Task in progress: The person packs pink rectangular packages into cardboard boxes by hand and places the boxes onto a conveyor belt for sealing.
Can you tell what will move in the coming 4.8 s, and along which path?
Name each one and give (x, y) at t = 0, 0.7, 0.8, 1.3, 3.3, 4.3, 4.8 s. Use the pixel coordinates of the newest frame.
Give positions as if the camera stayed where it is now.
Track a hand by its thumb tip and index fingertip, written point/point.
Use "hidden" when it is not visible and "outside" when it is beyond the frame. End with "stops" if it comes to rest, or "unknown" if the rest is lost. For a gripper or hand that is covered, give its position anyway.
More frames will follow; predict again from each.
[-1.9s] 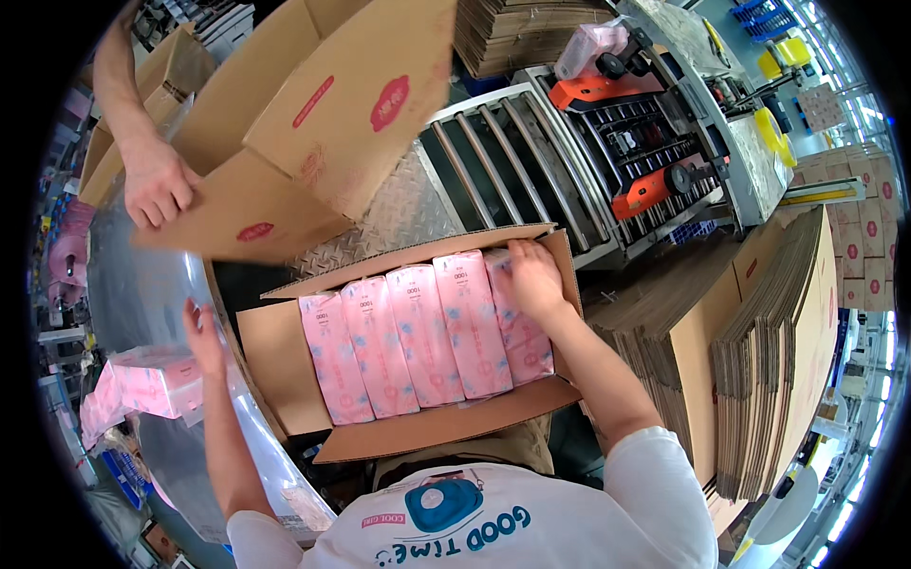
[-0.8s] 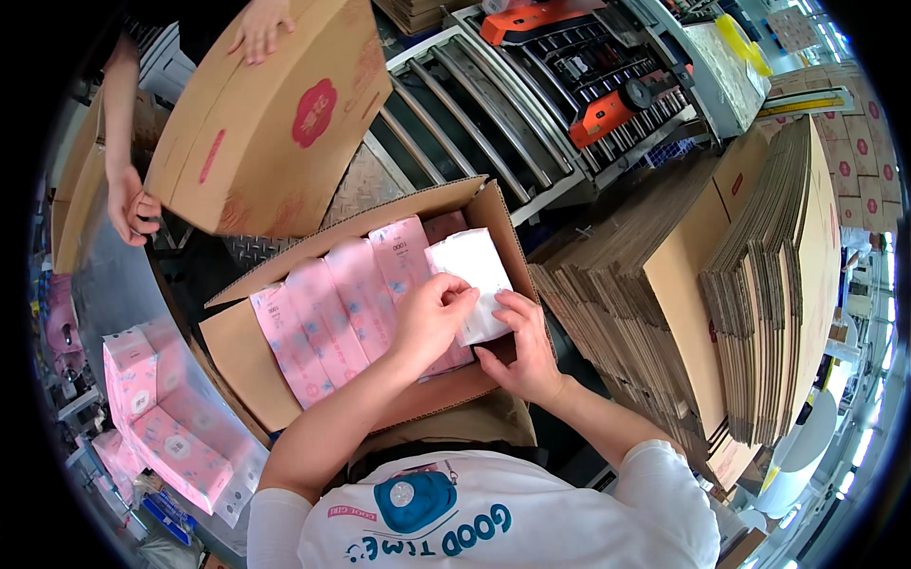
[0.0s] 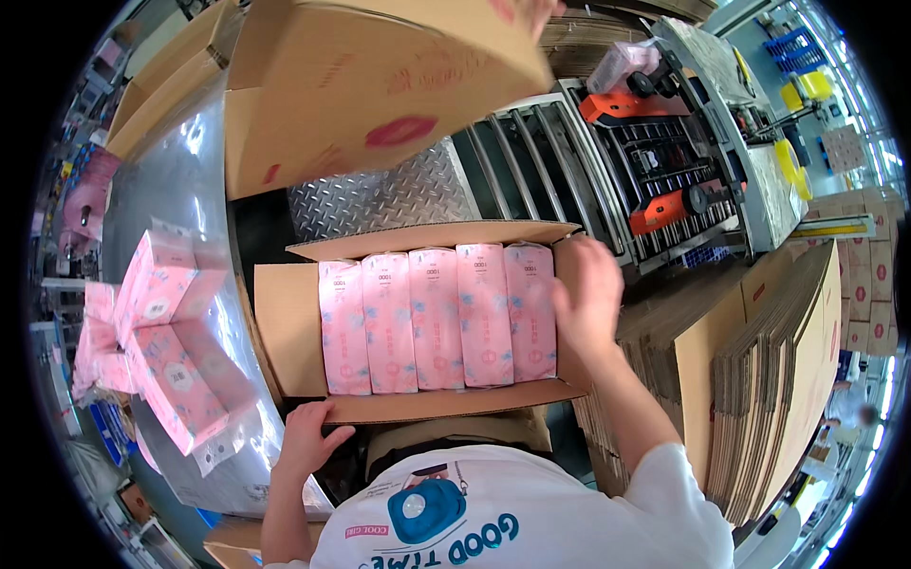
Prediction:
cardboard box: (431, 321) (457, 287) (466, 284) (460, 268) hidden hidden hidden
cardboard box: hidden hidden hidden hidden (816, 405) (619, 360) (412, 297)
left hand: (348, 424)/(335, 401) (332, 361)/(316, 345) (369, 351)/(357, 332) (315, 238)/(321, 241) unknown
right hand: (551, 283)/(573, 250) (553, 261)/(568, 257) (536, 291)/(547, 271) (540, 277)/(586, 232) (772, 363)/(795, 339) unknown

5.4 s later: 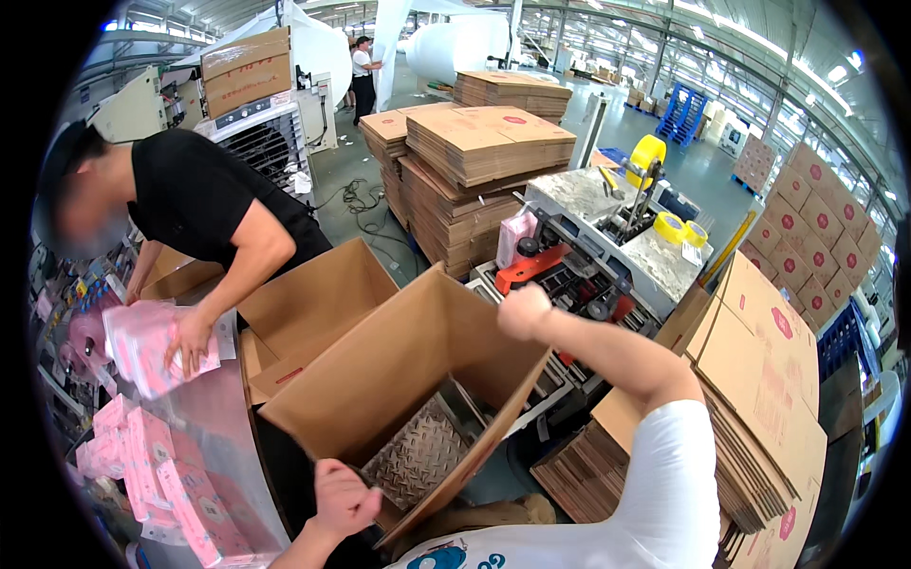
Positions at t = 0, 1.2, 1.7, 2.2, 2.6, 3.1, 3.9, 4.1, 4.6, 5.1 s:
cardboard box: (413, 398) (381, 456) (417, 412) (397, 471) (358, 472) stops
bunch of five pink tissue packages: hidden hidden hidden (183, 484) (189, 476) (206, 463) (233, 515) (241, 510) (240, 487) (315, 434)
left hand: (386, 497)/(372, 506) (291, 487)/(271, 475) (348, 471)/(351, 459) (319, 551)/(326, 552) (221, 549)/(232, 542) (145, 452)/(129, 442) (159, 553)/(158, 551) outside (164, 550)/(183, 550) (226, 521)/(222, 500)
right hand: (508, 327)/(514, 325) (499, 391)/(495, 401) (438, 443)/(425, 415) (469, 368)/(464, 363) (292, 506)/(290, 476) (188, 444)/(196, 427) (196, 489)/(174, 463) (178, 458)/(175, 429) (183, 413)/(200, 429) (395, 394)/(388, 366)

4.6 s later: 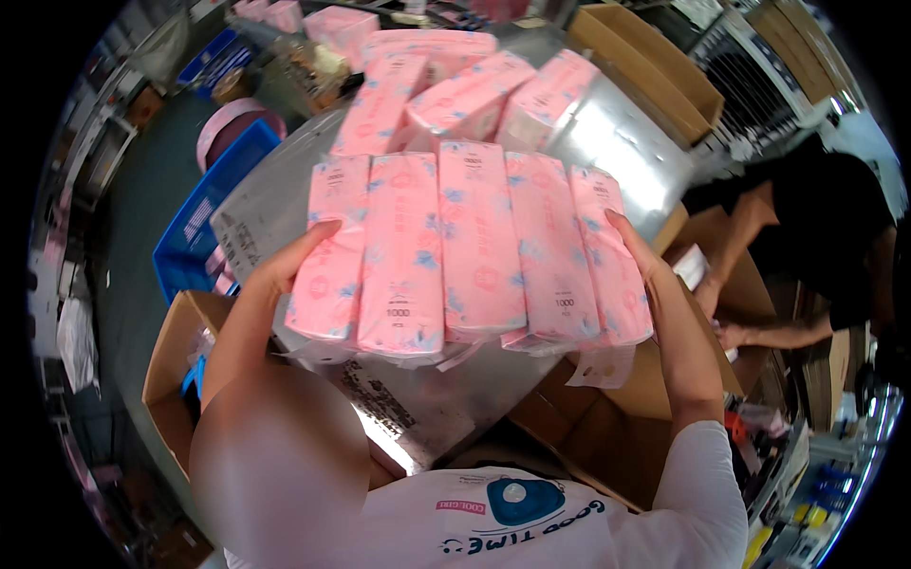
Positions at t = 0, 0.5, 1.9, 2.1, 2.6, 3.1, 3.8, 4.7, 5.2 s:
bunch of five pink tissue packages: (474, 245) (632, 362) (590, 424) (590, 431) (590, 425) (575, 417) (595, 405) (582, 419) (582, 426)
left hand: (338, 220)/(355, 234) (544, 378)/(558, 345) (237, 383)/(223, 366) (225, 396)/(213, 390) (303, 425)/(307, 425) (317, 442)/(324, 440) (241, 449)/(255, 433) (575, 429)/(576, 395) (317, 417)/(319, 418)
right hand: (610, 210)/(582, 226) (716, 472)/(724, 442) (572, 461)/(593, 433) (568, 481)/(587, 451) (579, 469)/(620, 435) (609, 402)/(620, 396) (571, 398)/(595, 370) (612, 395)/(611, 386) (606, 393)/(607, 381)

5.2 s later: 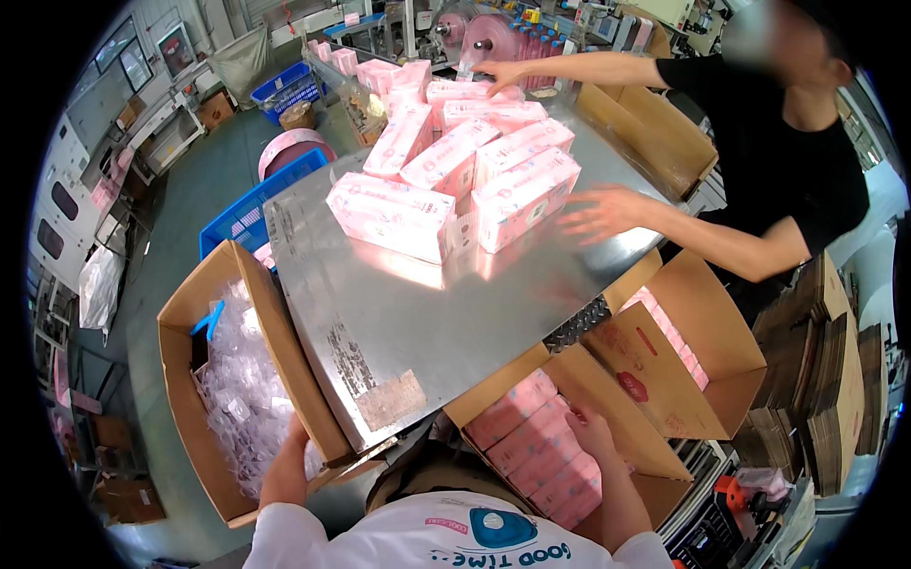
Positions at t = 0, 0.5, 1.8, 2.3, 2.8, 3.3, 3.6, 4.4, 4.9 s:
bunch of five pink tissue packages: hidden hidden (403, 186) (398, 150) (386, 213) (391, 251) (423, 252) (572, 420) (590, 459)
left hand: (298, 397)/(300, 401) (315, 438)/(312, 433) (364, 221)/(362, 182) (403, 155)/(391, 126) (409, 242)/(403, 199) (298, 234)/(313, 248) (281, 229)/(301, 225) (465, 318)/(480, 321) (532, 386)/(535, 372)
right hand: (568, 415)/(572, 407) (543, 460)/(550, 451) (394, 278)/(407, 266) (437, 117)/(455, 90) (465, 208)/(495, 163) (476, 216)/(482, 234) (540, 274)/(544, 267) (590, 516)/(605, 497) (616, 533)/(656, 526)

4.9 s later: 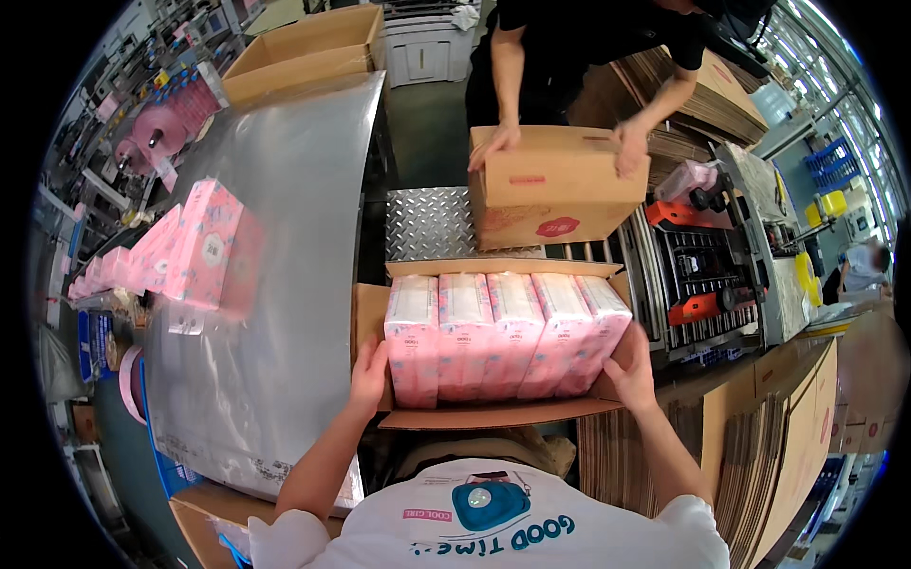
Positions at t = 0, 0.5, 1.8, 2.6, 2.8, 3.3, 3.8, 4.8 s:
cardboard box: (495, 346) (495, 346) (495, 346) (495, 346) (495, 346) (495, 346) (487, 344) (622, 282)
bunch of five pink tissue packages: (501, 337) (495, 352) (481, 340) (481, 340) (481, 340) (481, 340) (481, 340) (590, 291)
bunch of five pink tissue packages: hidden hidden (181, 312) (175, 341) (181, 344) (200, 421) (230, 443) hidden
left hand: (386, 347)/(383, 331) (455, 324)/(444, 295) (185, 326)/(167, 290) (145, 260)/(124, 271) (143, 298)/(121, 292) (172, 437)/(146, 412) (215, 408)/(199, 383) (566, 312)/(556, 286)
right hand: (597, 361)/(625, 320) (516, 304)/(544, 278) (238, 213)/(243, 175) (181, 242)/(160, 239) (203, 224)/(208, 200) (258, 419)/(273, 424) (597, 318)/(621, 272) (674, 347)/(662, 322)

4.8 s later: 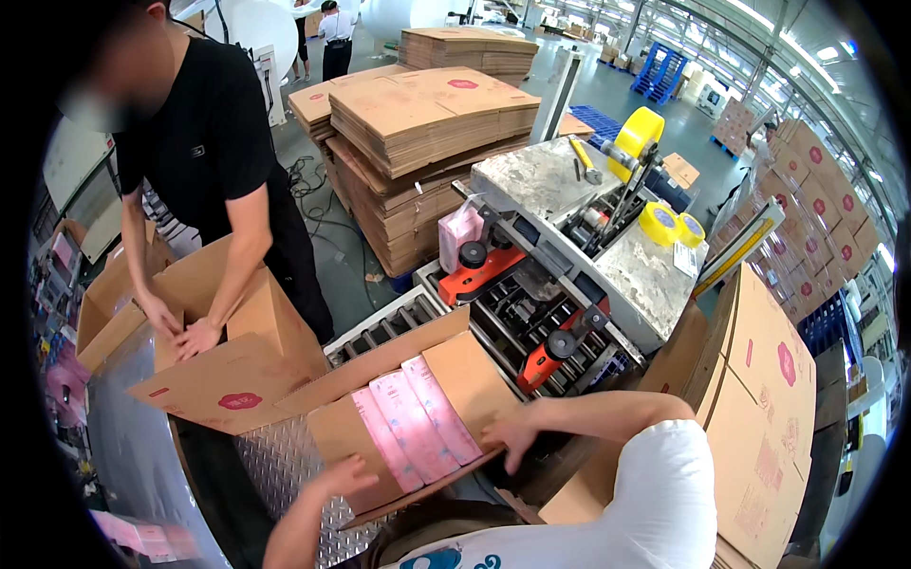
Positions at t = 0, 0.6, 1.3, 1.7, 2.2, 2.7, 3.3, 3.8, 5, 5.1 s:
cardboard box: (413, 420) (401, 413) (478, 322) (510, 361) (510, 361) (510, 361) hidden hidden hidden hidden
cardboard box: (762, 413) (762, 413) (762, 413) (764, 432) (791, 411) (522, 511) (297, 499) (330, 473) (322, 483) (333, 492)
left hand: (374, 475)/(361, 449) (364, 475)/(349, 448) (456, 409)/(435, 375) (345, 529)/(337, 528) (367, 561)/(363, 557) outside/(241, 545) (255, 528)/(233, 511) outside (261, 555)/(230, 539) (255, 557)/(231, 545)
right hand: (499, 462)/(482, 434) (476, 377)/(494, 375) (489, 366)/(496, 354) (664, 495)/(691, 443) (794, 552)/(799, 544) unknown

